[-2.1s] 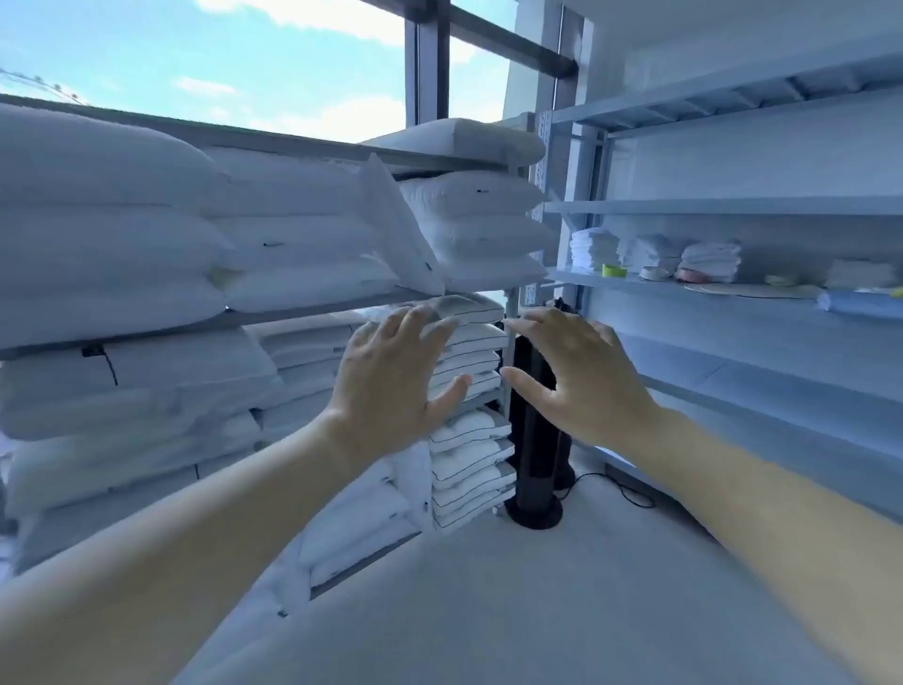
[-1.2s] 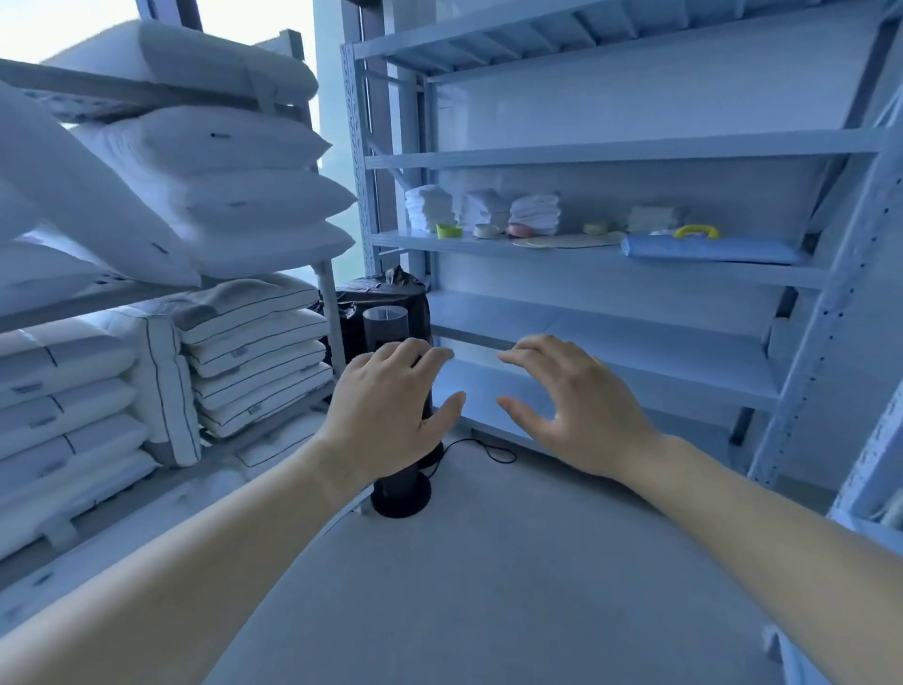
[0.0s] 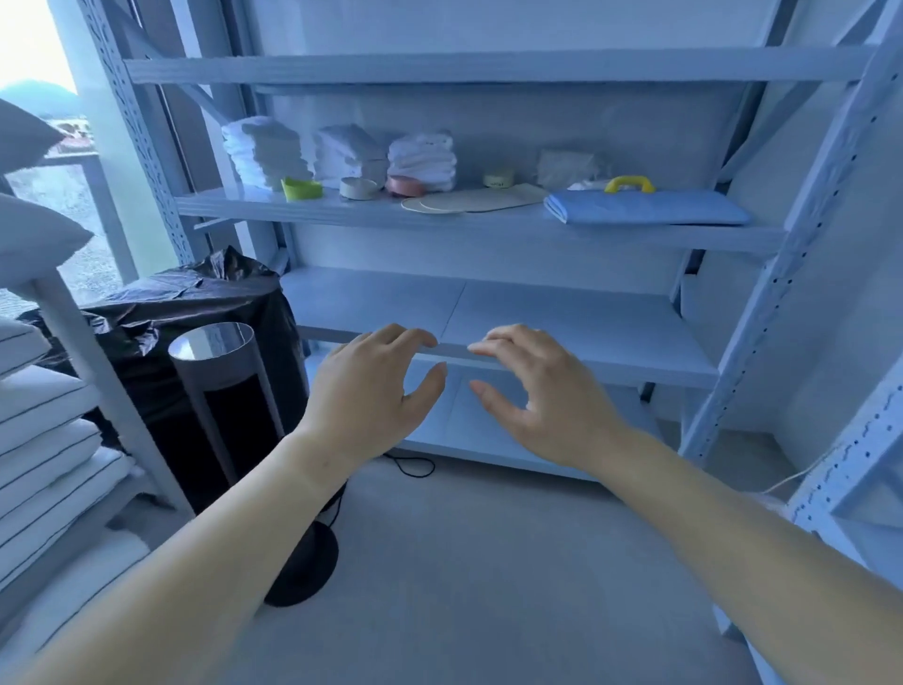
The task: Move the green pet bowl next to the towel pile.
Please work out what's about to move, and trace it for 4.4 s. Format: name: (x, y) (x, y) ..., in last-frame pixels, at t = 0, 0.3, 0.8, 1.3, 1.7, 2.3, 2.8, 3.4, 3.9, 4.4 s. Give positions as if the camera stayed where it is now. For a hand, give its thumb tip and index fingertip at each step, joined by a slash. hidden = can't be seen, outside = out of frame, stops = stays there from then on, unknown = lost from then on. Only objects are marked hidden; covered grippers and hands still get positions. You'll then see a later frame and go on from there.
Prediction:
left hand: (442, 362)/(431, 342) (462, 297)/(457, 290) (457, 245)/(454, 241) (401, 205)/(400, 203) (368, 193)/(368, 194) (325, 182)/(326, 182) (299, 173)/(300, 173) (275, 167)/(278, 164) (270, 182)/(276, 172) (249, 179)/(261, 170)
right hand: (474, 383)/(472, 349) (485, 315)/(483, 295) (472, 251)/(470, 241) (414, 209)/(413, 200) (380, 189)/(378, 181) (339, 178)/(336, 173) (310, 172)/(308, 167) (290, 165)/(288, 160) (293, 164)/(291, 158) (290, 154)/(285, 136)

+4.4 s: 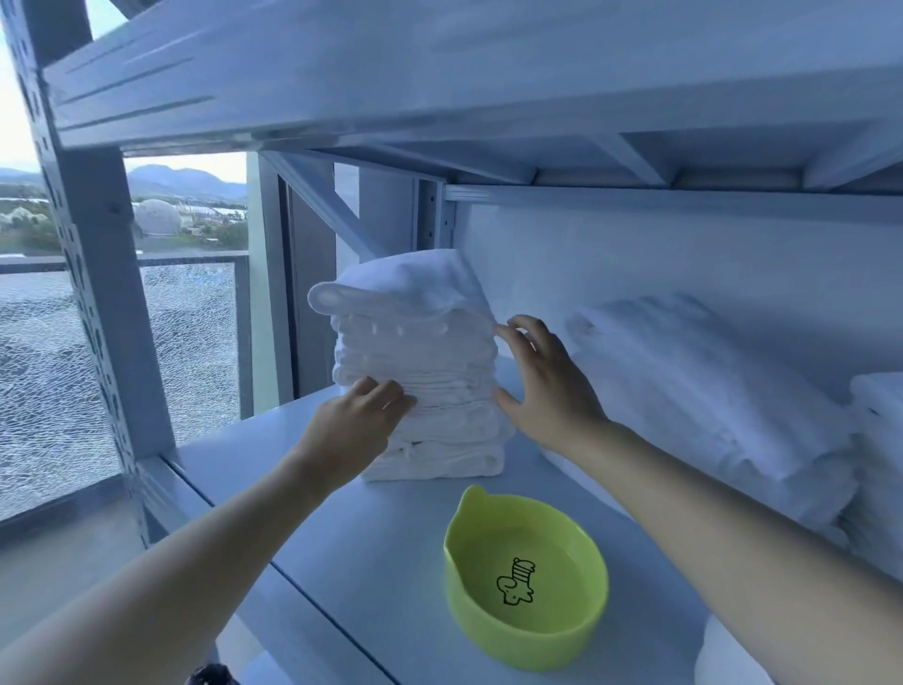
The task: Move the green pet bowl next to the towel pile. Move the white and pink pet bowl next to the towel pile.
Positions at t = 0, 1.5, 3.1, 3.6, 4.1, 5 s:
green cat-ear pet bowl: (525, 579) (525, 579) hidden hidden (629, 581) (653, 608)
tall stack of white towels: (418, 367) (345, 390) (333, 396) stops
left hand: (354, 438)/(396, 411) (300, 462)/(310, 419) unknown
right hand: (496, 385)/(496, 328) (370, 419)/(382, 326) (576, 475)/(560, 407) (667, 489)/(648, 420) (693, 482)/(671, 419) (796, 516)/(793, 415)

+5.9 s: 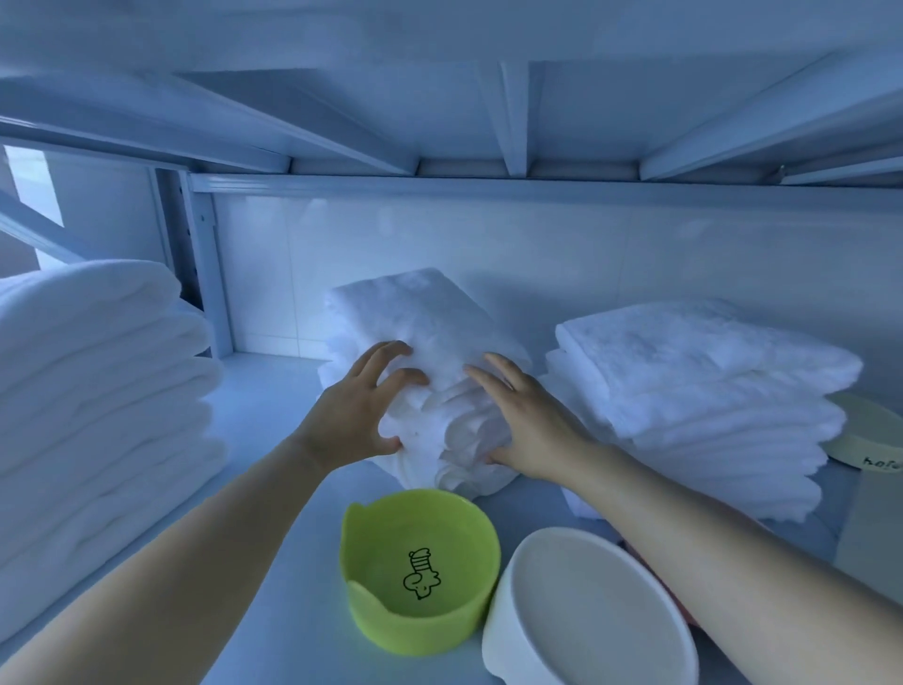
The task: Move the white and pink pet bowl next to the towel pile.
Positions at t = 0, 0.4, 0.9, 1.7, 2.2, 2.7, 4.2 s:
loosely folded white towel stack: (427, 379) (424, 376) (406, 380) (379, 372) stops
neatly folded white towel stack: (698, 403) (698, 403) (698, 403) (698, 403) (691, 411) (665, 400) (661, 390)
left hand: (399, 446)/(423, 383) (418, 418)/(418, 364) (355, 447)/(383, 376) (456, 412)/(477, 364) (579, 475)/(631, 355) (589, 471)/(621, 387) (608, 445)/(638, 361)
right hand: (484, 454)/(470, 361) (480, 446)/(466, 352) (444, 441)/(421, 371) (507, 389)/(495, 341) (732, 466)/(716, 362) (729, 458)/(704, 368) (724, 447)/(712, 358)

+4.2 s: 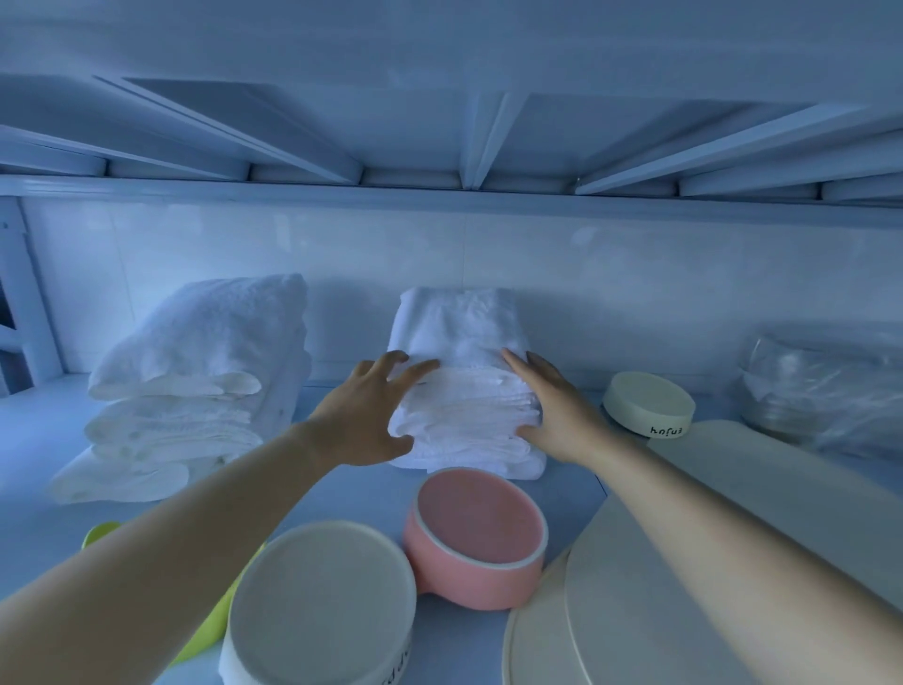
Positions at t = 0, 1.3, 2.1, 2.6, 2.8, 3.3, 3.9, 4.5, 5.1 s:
green cat-ear pet bowl: (205, 628) (205, 628) (125, 550) (85, 595) (68, 594) (87, 585) (51, 606) outside outside
white cat-ear pet bowl: (322, 607) (322, 607) (302, 551) (298, 562) (297, 562) (293, 571) (283, 573) (178, 598) (224, 621)
left hand: (410, 436)/(434, 356) (218, 595)/(240, 537) (188, 596)/(215, 545) (62, 678)/(111, 637) (131, 649)/(147, 616) (28, 676)/(124, 594) (104, 658)/(115, 626) (154, 582)/(150, 485) (238, 498)/(255, 492)
right hand: (518, 429)/(503, 349) (268, 657)/(272, 562) (207, 631)/(238, 521) (213, 658)/(235, 541) (218, 653)/(237, 543) (228, 659)/(238, 558) (231, 655)/(238, 571) (188, 596)/(188, 538) outside

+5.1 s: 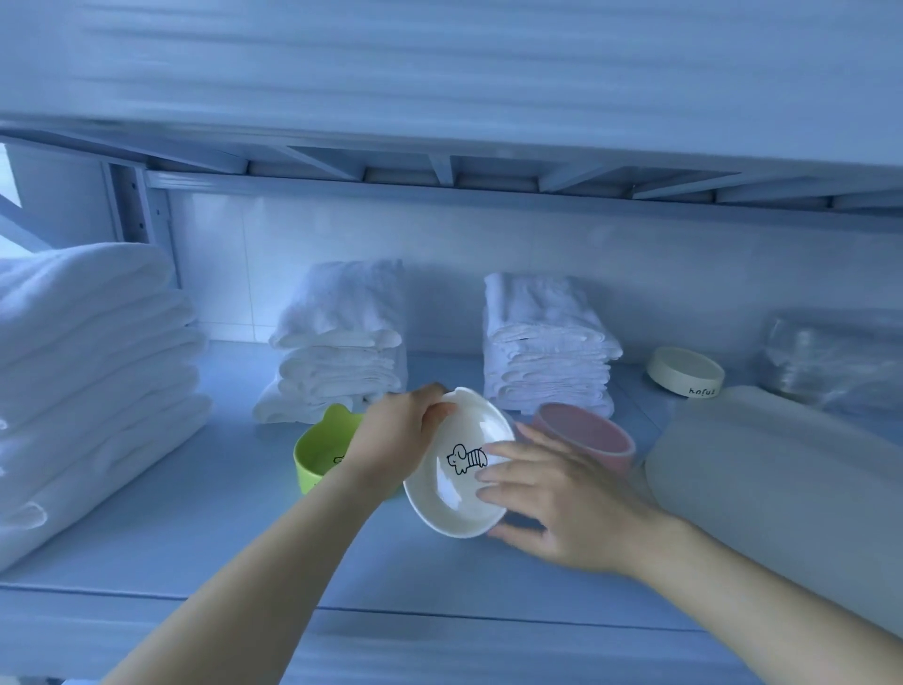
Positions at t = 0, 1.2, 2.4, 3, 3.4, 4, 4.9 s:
green cat-ear pet bowl: (332, 449) (350, 441) (341, 455) stops
pink cat-ear pet bowl: (586, 435) (586, 435) (558, 446) (567, 449) (587, 470) (583, 452) (586, 440)
left hand: (446, 398)/(447, 399) (385, 483)/(383, 469) (471, 474)/(477, 454) (546, 479)/(546, 432) (565, 478)/(585, 427) (595, 394)/(599, 385) (627, 477)/(622, 465)
right hand: (490, 531)/(484, 501) (476, 500)/(481, 492) (554, 469)/(538, 423) (597, 476)/(584, 434) (635, 502)/(623, 448) (669, 485)/(656, 449) (643, 484)/(642, 491)

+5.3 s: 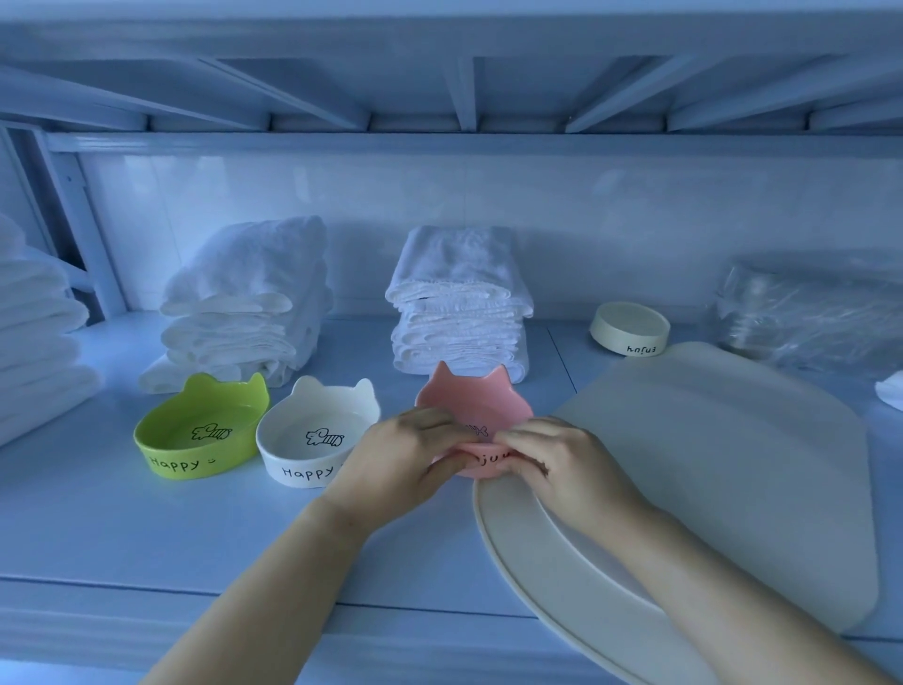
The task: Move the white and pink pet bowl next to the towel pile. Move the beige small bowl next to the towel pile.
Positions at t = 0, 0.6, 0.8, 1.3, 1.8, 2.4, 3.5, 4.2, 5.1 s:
pink cat-ear pet bowl: (473, 417) (457, 429) (452, 427) (455, 427) (433, 436) stops
left hand: (468, 458)/(480, 442) (484, 480)/(436, 475) (478, 478)/(432, 471) (458, 449)/(454, 442) (614, 464)/(611, 414) (788, 457)/(776, 431) (647, 361)/(643, 347) (620, 368)/(610, 344) (612, 368)/(605, 341)
right hand: (506, 459)/(493, 450) (485, 473)/(483, 452) (479, 471)/(475, 454) (470, 485)/(468, 446) (635, 484)/(629, 452) (817, 514)/(798, 484) (685, 375)/(675, 359) (619, 356)/(619, 327) (632, 347)/(638, 331)

